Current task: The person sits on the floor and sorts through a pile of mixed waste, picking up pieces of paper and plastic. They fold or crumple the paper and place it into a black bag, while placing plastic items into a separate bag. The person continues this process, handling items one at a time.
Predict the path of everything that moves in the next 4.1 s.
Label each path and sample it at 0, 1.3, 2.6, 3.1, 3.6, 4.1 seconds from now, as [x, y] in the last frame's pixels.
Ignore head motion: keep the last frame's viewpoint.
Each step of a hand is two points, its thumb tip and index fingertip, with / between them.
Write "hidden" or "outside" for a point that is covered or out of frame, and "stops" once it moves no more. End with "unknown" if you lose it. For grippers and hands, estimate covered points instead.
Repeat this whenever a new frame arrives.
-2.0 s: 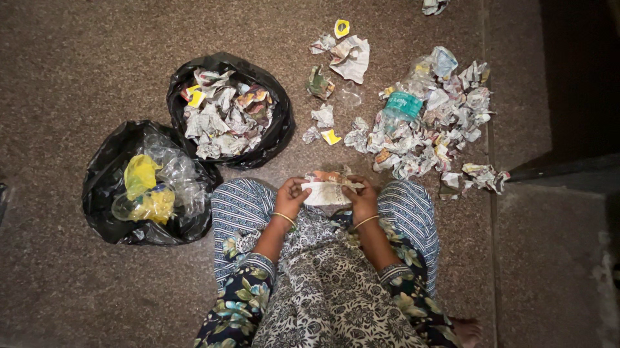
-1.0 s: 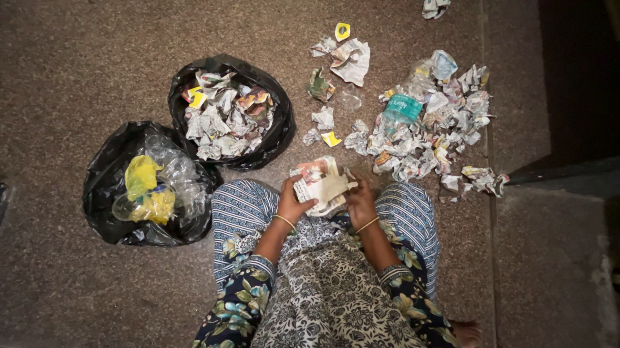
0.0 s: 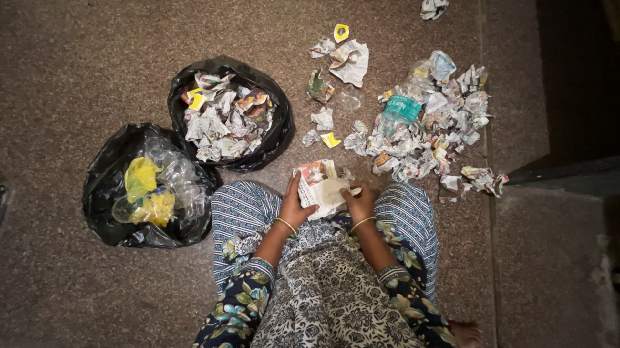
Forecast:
printed newspaper piece: [318, 189] [315, 191] [318, 195] [315, 196] [317, 208] [331, 194]
left hand: [317, 209]/[298, 171] [308, 207]/[286, 168] [312, 201]/[312, 184] [311, 199]/[310, 188] [314, 204]/[311, 189] [313, 199]/[312, 196]
right hand: [342, 190]/[348, 187] [324, 198]/[324, 194] [322, 199]/[331, 182] [333, 191]/[338, 176] [320, 205]/[321, 194] [342, 188]/[349, 181]

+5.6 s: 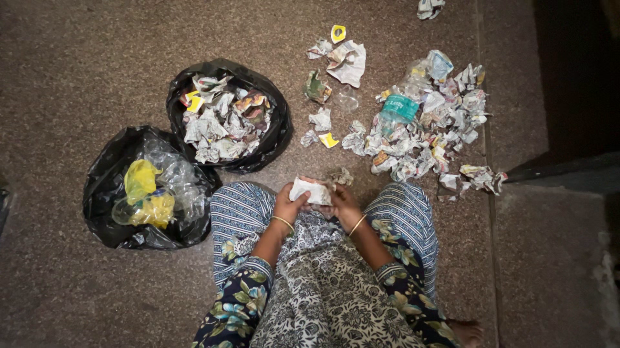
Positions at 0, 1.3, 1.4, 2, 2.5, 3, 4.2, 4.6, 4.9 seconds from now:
printed newspaper piece: [312, 192] [317, 199] stops
left hand: [308, 193]/[305, 186] [308, 195]/[307, 187] [309, 195]/[308, 189] [307, 202]/[308, 199] [307, 208]/[318, 194] [314, 205]/[315, 196] [319, 208]/[318, 192] [313, 201]/[310, 188] [320, 206]/[316, 191]
right hand: [327, 193]/[322, 187] [327, 204]/[329, 195] [327, 204]/[328, 194] [322, 204]/[324, 193] [323, 204]/[327, 188] [326, 205]/[323, 190] [327, 204]/[326, 195] [322, 212]/[318, 195] [324, 207]/[322, 194]

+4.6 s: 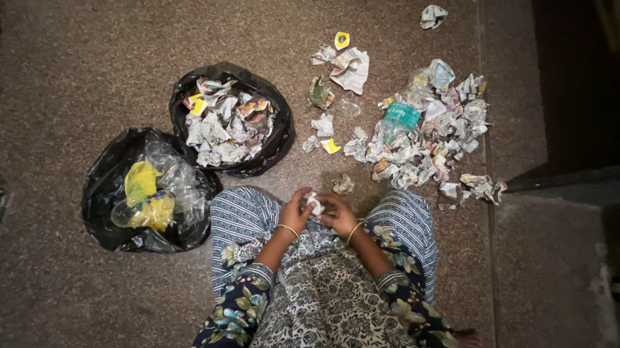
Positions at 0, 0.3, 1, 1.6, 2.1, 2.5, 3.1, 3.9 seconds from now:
printed newspaper piece: [314, 203] [316, 204] [312, 202] [315, 204] [315, 207] [315, 214] [312, 210] [322, 213]
left hand: [312, 206]/[309, 193] [319, 211]/[315, 196] [312, 200]/[314, 197] [312, 201]/[314, 200] [312, 202]/[314, 202] [313, 208]/[316, 199] [315, 215]/[316, 206] [313, 214]/[321, 203]

